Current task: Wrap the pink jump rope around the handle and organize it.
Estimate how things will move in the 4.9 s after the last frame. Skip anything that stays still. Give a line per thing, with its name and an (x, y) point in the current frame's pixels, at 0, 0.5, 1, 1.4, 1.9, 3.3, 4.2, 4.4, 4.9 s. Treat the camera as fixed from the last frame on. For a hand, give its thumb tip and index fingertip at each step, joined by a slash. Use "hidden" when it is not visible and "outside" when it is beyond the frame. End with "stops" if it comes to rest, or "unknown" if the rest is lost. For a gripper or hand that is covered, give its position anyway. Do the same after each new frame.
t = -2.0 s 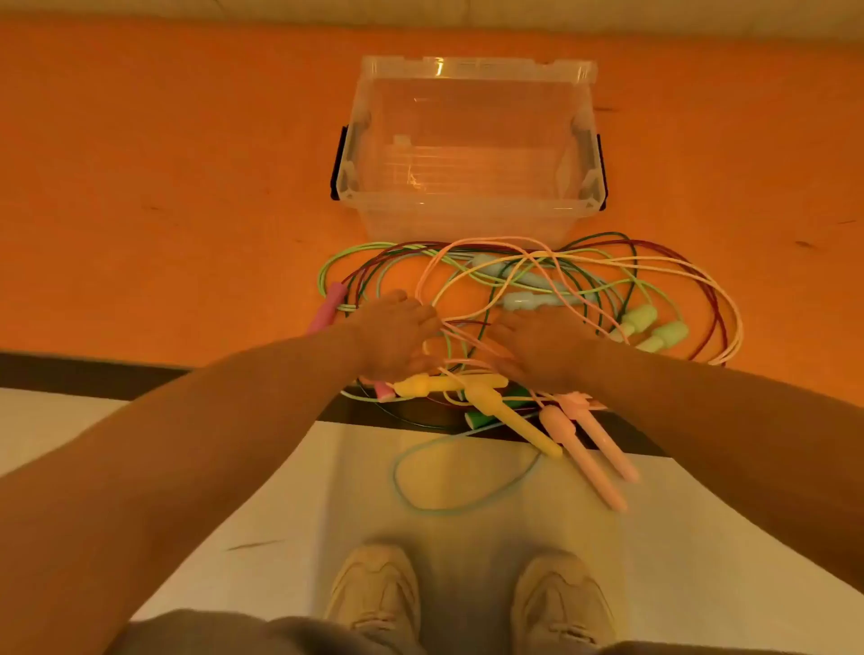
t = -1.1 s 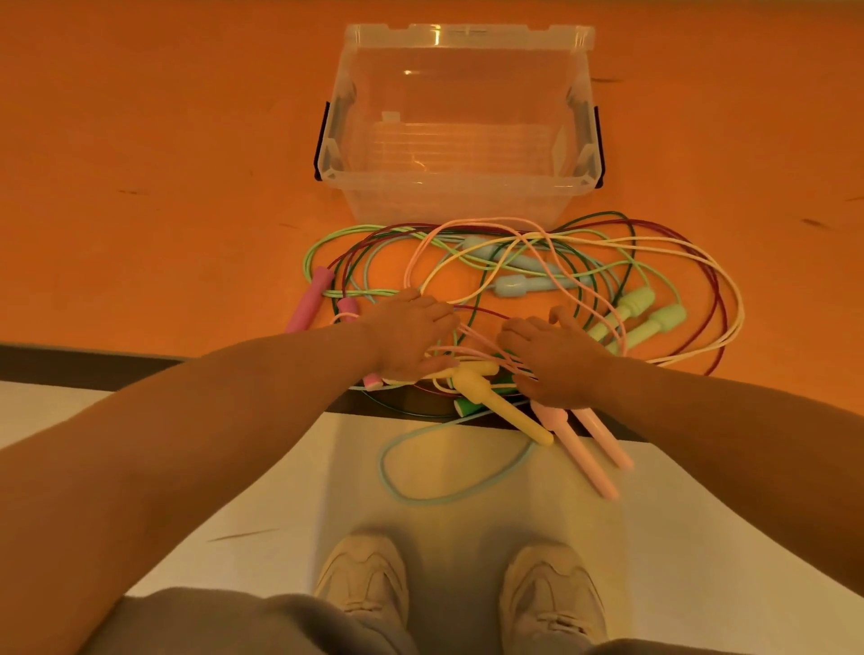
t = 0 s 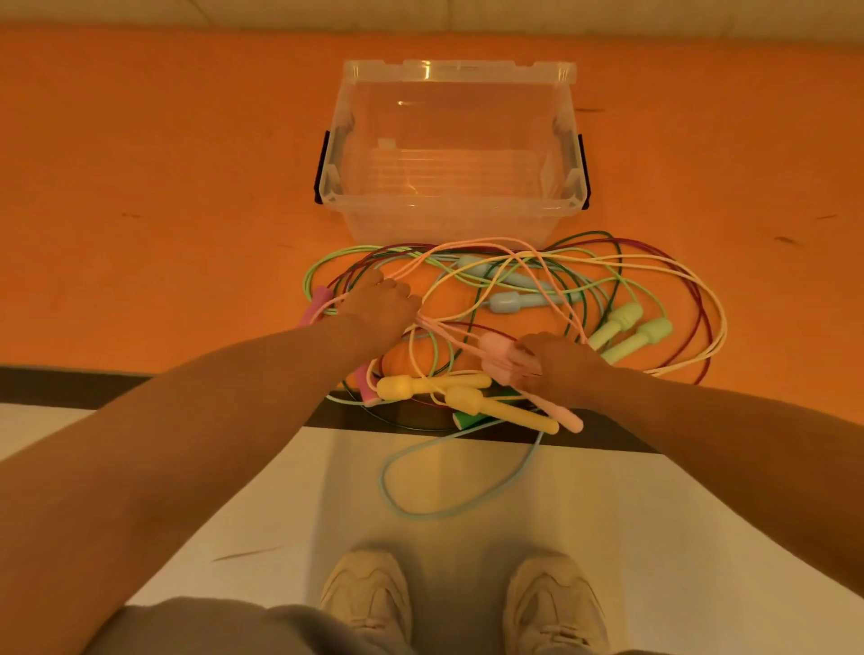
light pink jump rope: (502, 359) (502, 359) (503, 368) (503, 368) (505, 367) (504, 356) (495, 364) (500, 359) (490, 332)
left hand: (398, 312)/(411, 297) (473, 373)/(482, 345) (458, 373)/(493, 362) (454, 367)/(473, 342) (441, 365)/(451, 355) (433, 324)/(455, 282) (476, 368)/(483, 323) (477, 373)/(482, 321) (457, 333)/(480, 292)
right hand: (509, 373)/(516, 341) (510, 368)/(518, 362) (510, 381)/(536, 382) (503, 400)/(510, 359) (525, 389)/(541, 374) (531, 398)/(532, 346) (521, 393)/(507, 349) (520, 386)/(515, 346) (487, 368)/(503, 327)

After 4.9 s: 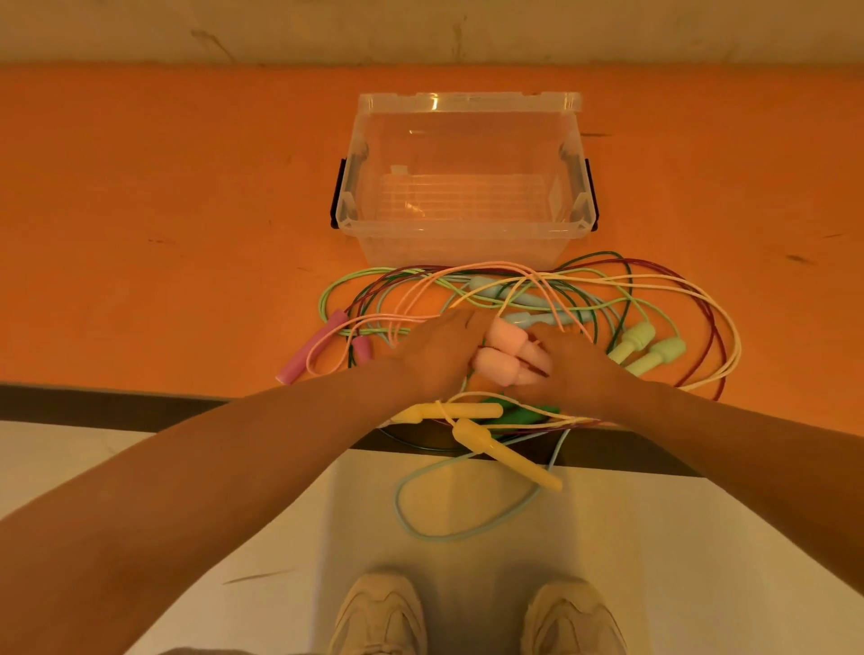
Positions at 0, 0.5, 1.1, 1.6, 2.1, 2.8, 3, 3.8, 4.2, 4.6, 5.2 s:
light pink jump rope: (505, 354) (542, 229) (617, 79) outside outside (669, 44) outside outside outside outside (598, 71)
left hand: (470, 353)/(492, 312) (398, 246)/(398, 254) (369, 100)/(368, 93) outside outside (355, 25)/outside outside (326, 82)/(337, 103) outside outside (472, 123)/(439, 48)
right hand: (501, 388)/(515, 347) (539, 268)/(571, 228) (613, 129)/(663, 75) (619, 40)/outside outside (638, 117)/(699, 26) (665, 63)/outside (689, 55)/(710, 38) (718, 53)/(741, 51) (706, 55)/(724, 52) (624, 112)/(616, 86)

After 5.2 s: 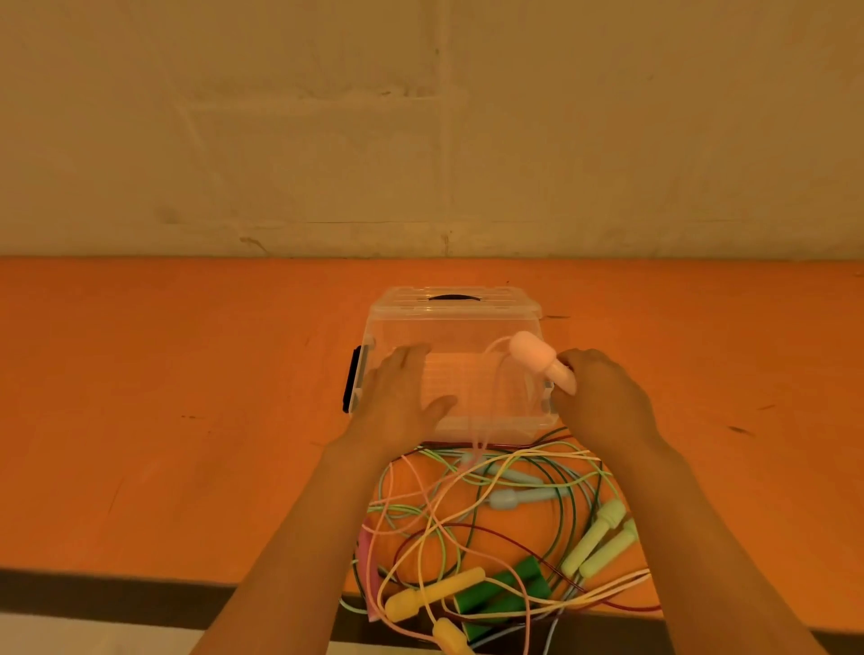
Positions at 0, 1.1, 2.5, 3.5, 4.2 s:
light pink jump rope: (537, 357) (487, 393) (477, 381) (441, 355) (423, 341)
left hand: (454, 393)/(431, 339) (462, 420)/(480, 353) (446, 397)/(458, 346) (425, 391)/(407, 340) (405, 382)/(384, 335)
right hand: (557, 387)/(552, 365) (503, 409)/(515, 382) (499, 405)/(498, 351) (376, 473)/(404, 390) (348, 478)/(361, 429)

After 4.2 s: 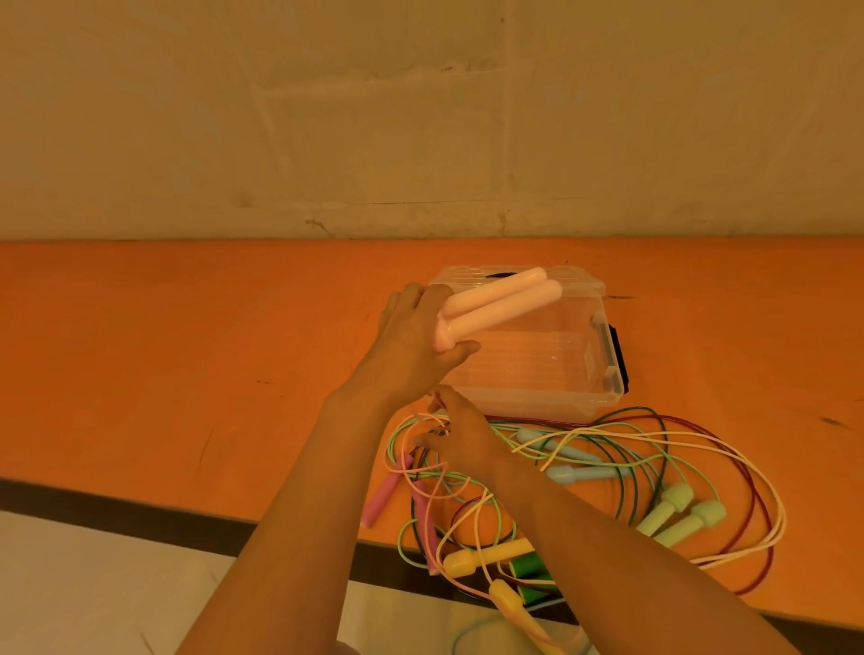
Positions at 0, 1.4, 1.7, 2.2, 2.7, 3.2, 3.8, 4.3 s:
light pink jump rope: (489, 308) (490, 336) (509, 325) (511, 328) (517, 319) (534, 380) (543, 433) (494, 348)
left hand: (473, 344)/(454, 299) (462, 368)/(448, 310) (481, 364)/(471, 299) (486, 358)/(469, 308) (491, 347)/(474, 298) (490, 396)/(502, 349) (477, 449)/(499, 407) (455, 373)/(444, 342)
right hand: (413, 437)/(424, 393) (566, 335)/(574, 347) (597, 303)/(597, 307) (579, 307)/(584, 315) (551, 375)/(546, 407) (581, 379)/(579, 399) (574, 403)/(597, 404) (544, 357)/(534, 340)

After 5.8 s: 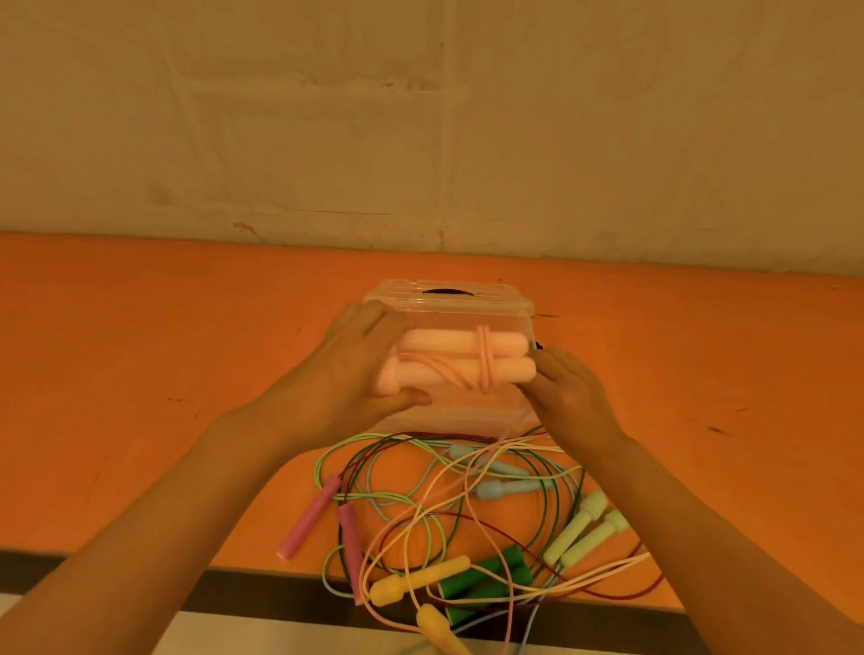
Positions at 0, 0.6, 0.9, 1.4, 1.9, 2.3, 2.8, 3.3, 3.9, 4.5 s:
light pink jump rope: (462, 361) (473, 446) (451, 383) (427, 321) (409, 287) (415, 245) (461, 265) (473, 347) (468, 351) (427, 238)
left hand: (434, 397)/(424, 332) (447, 468)/(436, 406) (441, 401)/(409, 364) (417, 341)/(372, 323) (404, 312)/(355, 304) (411, 280)/(363, 268) (443, 308)/(411, 263) (439, 379)/(434, 314) (445, 365)/(430, 309) (413, 263)/(369, 240)
right hand: (514, 371)/(504, 355) (488, 362)/(494, 350) (476, 358)/(496, 349) (480, 355)/(478, 328) (486, 340)/(489, 332) (478, 345)/(467, 308) (472, 328)/(472, 353) (497, 312)/(534, 306) (481, 288)/(503, 283) (470, 273)/(471, 308)

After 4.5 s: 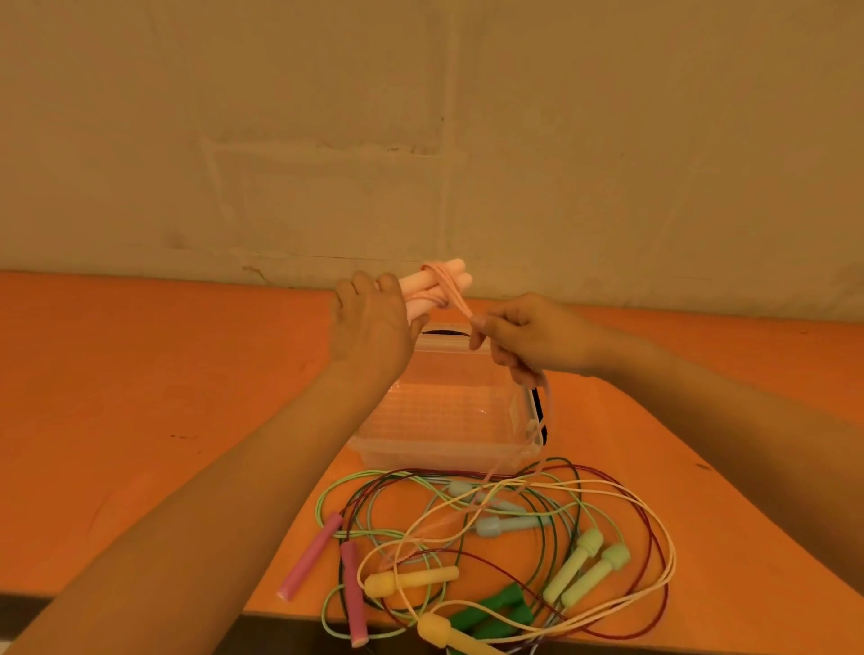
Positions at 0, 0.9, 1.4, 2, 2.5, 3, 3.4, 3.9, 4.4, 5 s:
light pink jump rope: (436, 288) (436, 275) (433, 265) (467, 302) (458, 343) (461, 394) (456, 396) (417, 304) (380, 245) (441, 261)
left hand: (422, 308)/(384, 288) (424, 297)/(379, 275) (424, 293)/(379, 267) (450, 329)/(420, 282) (432, 366)/(425, 311) (437, 413)/(432, 359) (435, 409)/(426, 362) (408, 320)/(365, 298) (376, 265)/(326, 258) (425, 291)/(396, 260)
right hand: (474, 318)/(474, 348) (488, 339)/(483, 368) (489, 349)/(483, 380) (490, 344)/(504, 372) (501, 338)/(524, 361) (488, 320)/(520, 325) (470, 320)/(501, 329) (452, 314)/(445, 344) (455, 361)/(451, 387) (501, 340)/(509, 369)

